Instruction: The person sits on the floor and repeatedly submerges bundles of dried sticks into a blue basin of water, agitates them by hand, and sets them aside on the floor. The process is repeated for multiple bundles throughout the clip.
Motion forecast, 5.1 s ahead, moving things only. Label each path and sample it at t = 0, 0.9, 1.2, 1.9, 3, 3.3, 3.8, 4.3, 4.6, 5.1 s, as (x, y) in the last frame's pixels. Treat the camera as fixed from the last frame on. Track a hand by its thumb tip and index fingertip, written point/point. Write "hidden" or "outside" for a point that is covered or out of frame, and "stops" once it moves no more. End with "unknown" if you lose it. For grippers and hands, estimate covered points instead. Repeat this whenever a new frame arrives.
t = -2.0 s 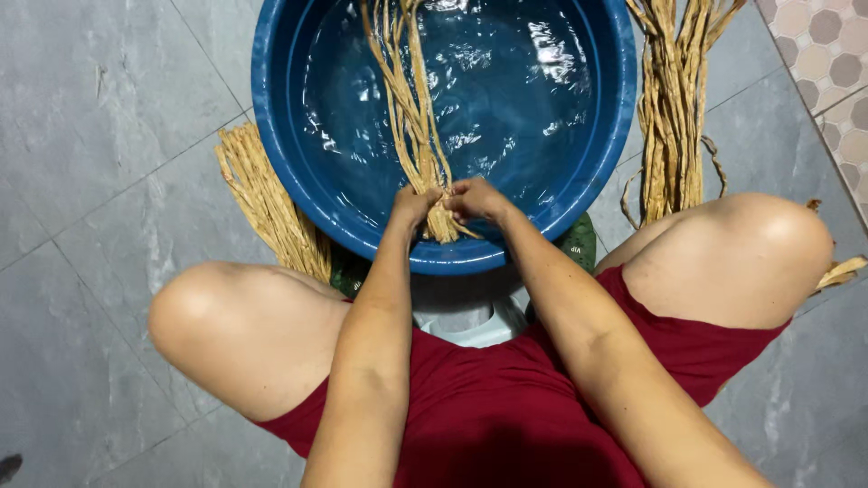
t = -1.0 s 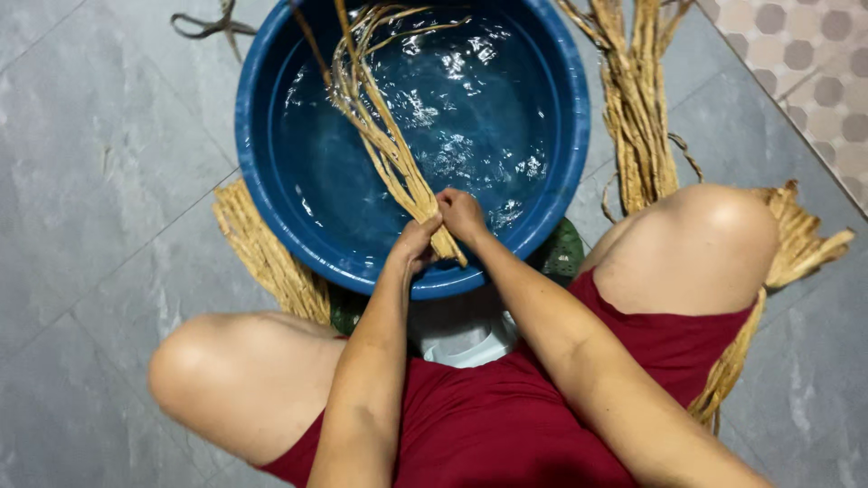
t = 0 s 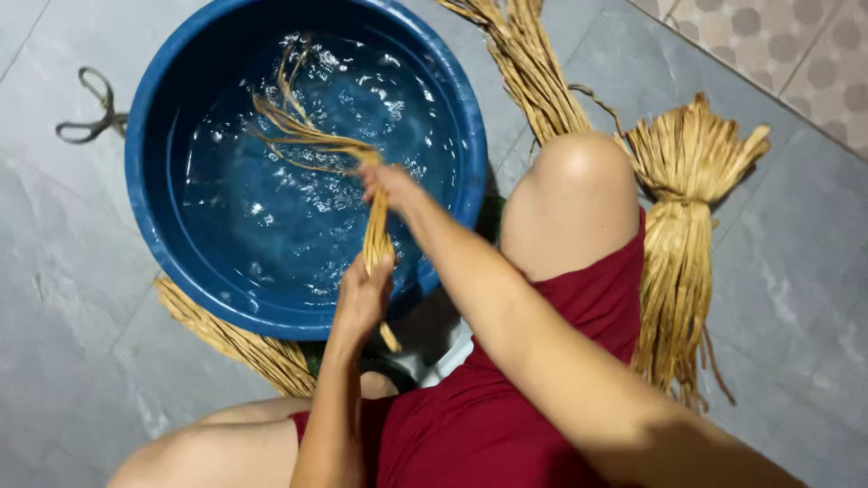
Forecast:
bundle of dried tan stalks: (364, 169) (297, 187) (317, 184) (259, 199) (310, 175) (315, 216) (452, 113) (637, 39) (539, 79) (526, 42)
left hand: (387, 254)/(391, 259) (348, 263)/(343, 261) (388, 234)/(385, 236) (285, 212)/(290, 201) (360, 211)/(366, 195) (261, 179)/(277, 194) (235, 172)/(251, 179) outside (245, 136)/(252, 123) (124, 350)/(134, 344)
right hand: (355, 157)/(351, 168) (333, 239)/(355, 227) (339, 235)/(342, 227) (317, 241)/(320, 242) (358, 243)/(352, 228) (354, 275)/(373, 255) (649, 131)/(652, 113) (648, 96)/(644, 97) (579, 167)/(591, 159) (610, 133)/(623, 115)

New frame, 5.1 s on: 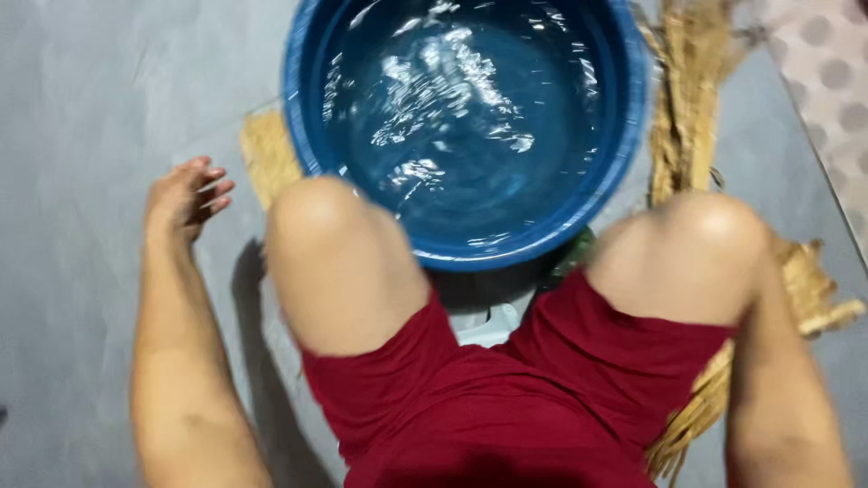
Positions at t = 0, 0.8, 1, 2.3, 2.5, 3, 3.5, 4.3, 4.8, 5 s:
bundle of dried tan stalks: hidden (312, 232) (306, 232) (176, 175) (210, 100) (402, 82) (413, 89) (430, 98) (446, 101) (465, 109)
left hand: (202, 162)/(209, 161) (324, 229)/(299, 228) (303, 233)/(296, 234) (199, 184)/(183, 181) (225, 139)/(194, 120) (396, 84)/(398, 26) (455, 150)/(460, 159) (446, 148)/(471, 147) (464, 147)/(477, 150) (482, 151)/(479, 155)
right hand: (711, 230)/(731, 222) (597, 112)/(596, 94) (587, 108)/(587, 88) (572, 90)/(572, 63) (570, 91)/(569, 65) (552, 108)/(550, 86) (468, 128)/(470, 136) (456, 141)/(461, 131) (461, 151)/(461, 150) (496, 124)/(484, 137)

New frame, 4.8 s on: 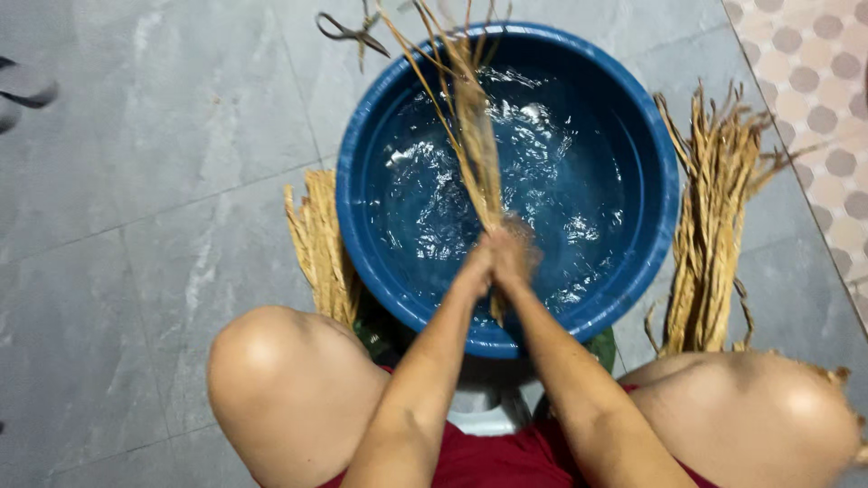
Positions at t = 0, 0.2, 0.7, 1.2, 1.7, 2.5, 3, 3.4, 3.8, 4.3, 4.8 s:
bundle of dried tan stalks: (481, 183) (498, 192) (531, 202) (502, 196) (505, 192) (533, 241) (480, 216) (477, 220) (513, 246) (503, 281) (488, 281)
left hand: (492, 228)/(504, 231) (509, 232)/(506, 235) (502, 235)/(508, 242) (499, 205)/(516, 212) (502, 209)/(523, 218) (524, 278)/(522, 277) (482, 190)/(507, 191) (475, 201)/(494, 203) (525, 230)/(527, 244) (552, 270)/(543, 281) (520, 273)/(517, 286)
right hand: (489, 230)/(489, 228) (525, 209)/(512, 218) (508, 213)/(510, 215) (503, 197)/(511, 189) (510, 206)/(518, 191) (525, 217)/(521, 216) (480, 198)/(491, 188) (481, 204)/(483, 189) (533, 199)/(519, 200) (554, 205)/(551, 210) (519, 207)/(515, 205)

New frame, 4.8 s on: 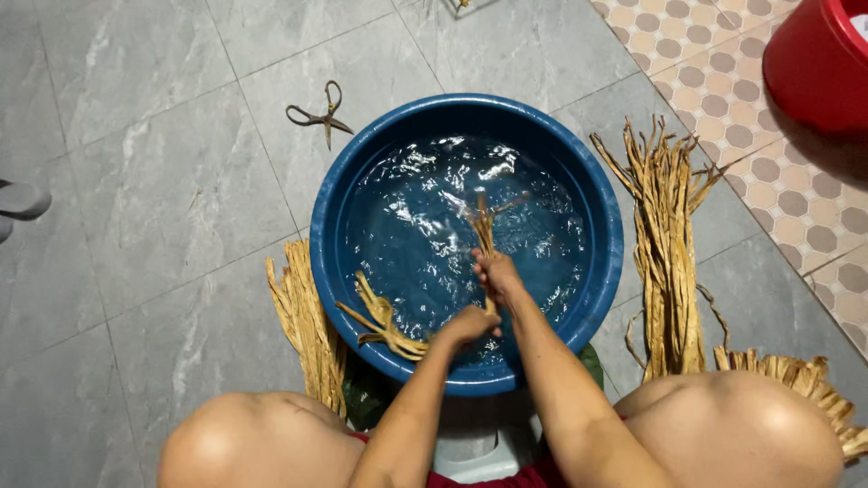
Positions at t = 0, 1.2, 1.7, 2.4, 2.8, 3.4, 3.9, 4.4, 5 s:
bundle of dried tan stalks: (468, 323) (465, 226) (458, 228) (465, 239) (463, 250) (459, 238) (453, 225) (454, 242) (509, 280)
left hand: (497, 311)/(497, 324) (452, 284)/(449, 284) (456, 272)/(469, 266) (465, 269)/(472, 266) (473, 300)/(472, 302) (467, 272)/(488, 275) (468, 267)/(473, 267) (472, 308)/(468, 306) (489, 324)/(471, 325)
right hand: (485, 249)/(481, 247) (478, 271)/(477, 284) (457, 268)/(458, 268) (484, 276)/(476, 270) (475, 316)/(474, 320) (471, 274)/(467, 277) (462, 274)/(463, 262) (470, 264)/(475, 258) (520, 227)/(516, 219)

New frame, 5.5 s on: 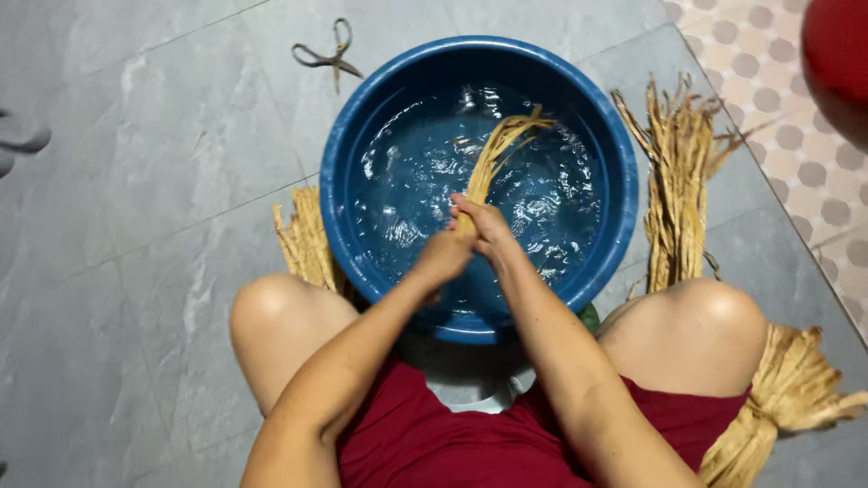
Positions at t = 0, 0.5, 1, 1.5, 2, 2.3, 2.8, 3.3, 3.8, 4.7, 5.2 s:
bundle of dried tan stalks: (479, 187) (480, 176) (508, 239) (453, 168) (443, 174) (437, 166) (426, 166) (440, 168) (434, 180) (437, 212) (624, 180)
left hand: (475, 235)/(469, 244) (451, 220)/(457, 219) (466, 272)/(464, 286) (455, 236)/(450, 224) (468, 244)/(477, 244) (467, 215)/(469, 209) (451, 201)/(456, 195) (477, 216)/(480, 222) (494, 236)/(500, 238) (450, 188)/(451, 196) (422, 157)/(437, 168)
right hand: (462, 188)/(456, 189) (562, 146)/(517, 149) (568, 165)/(556, 168) (469, 229)/(467, 227) (491, 226)/(483, 226) (508, 219)/(488, 214) (472, 251)/(476, 243) (480, 249)/(483, 247) (509, 231)/(489, 235) (482, 274)/(498, 267) (822, 266)/(818, 254)

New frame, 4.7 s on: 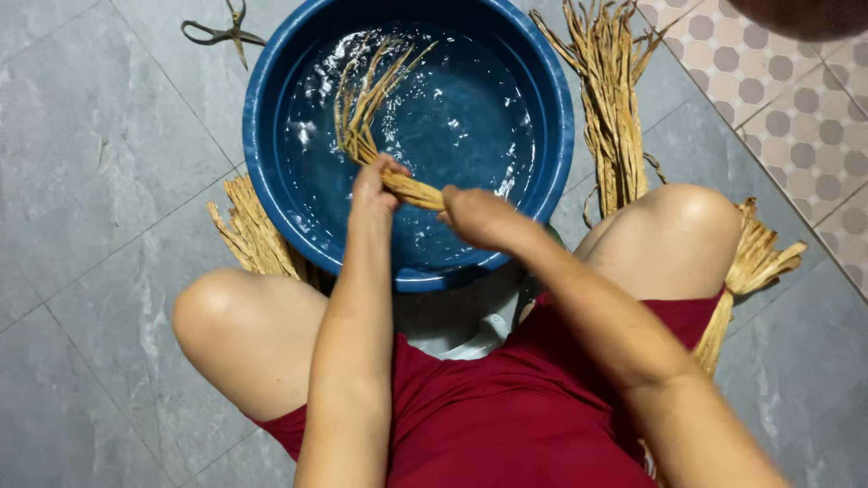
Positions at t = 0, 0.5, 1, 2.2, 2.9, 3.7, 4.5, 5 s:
bundle of dried tan stalks: (380, 169) (553, 89) (813, 156) (613, 98) hidden hidden hidden hidden
left hand: (388, 143)/(391, 151) (350, 115)/(369, 124) (416, 9)/(427, 13) (159, 224)/(127, 206) (330, 389)/(318, 385) (224, 289)/(216, 289) (270, 327)/(259, 329) (313, 277)/(283, 286)
right hand: (437, 217)/(452, 207) (740, 118)/(735, 110) (830, 106)/(810, 109) (666, 80)/(664, 72) (512, 29)/(506, 17) (463, 80)/(451, 69) (524, 54)/(520, 40) (605, 61)/(603, 47)

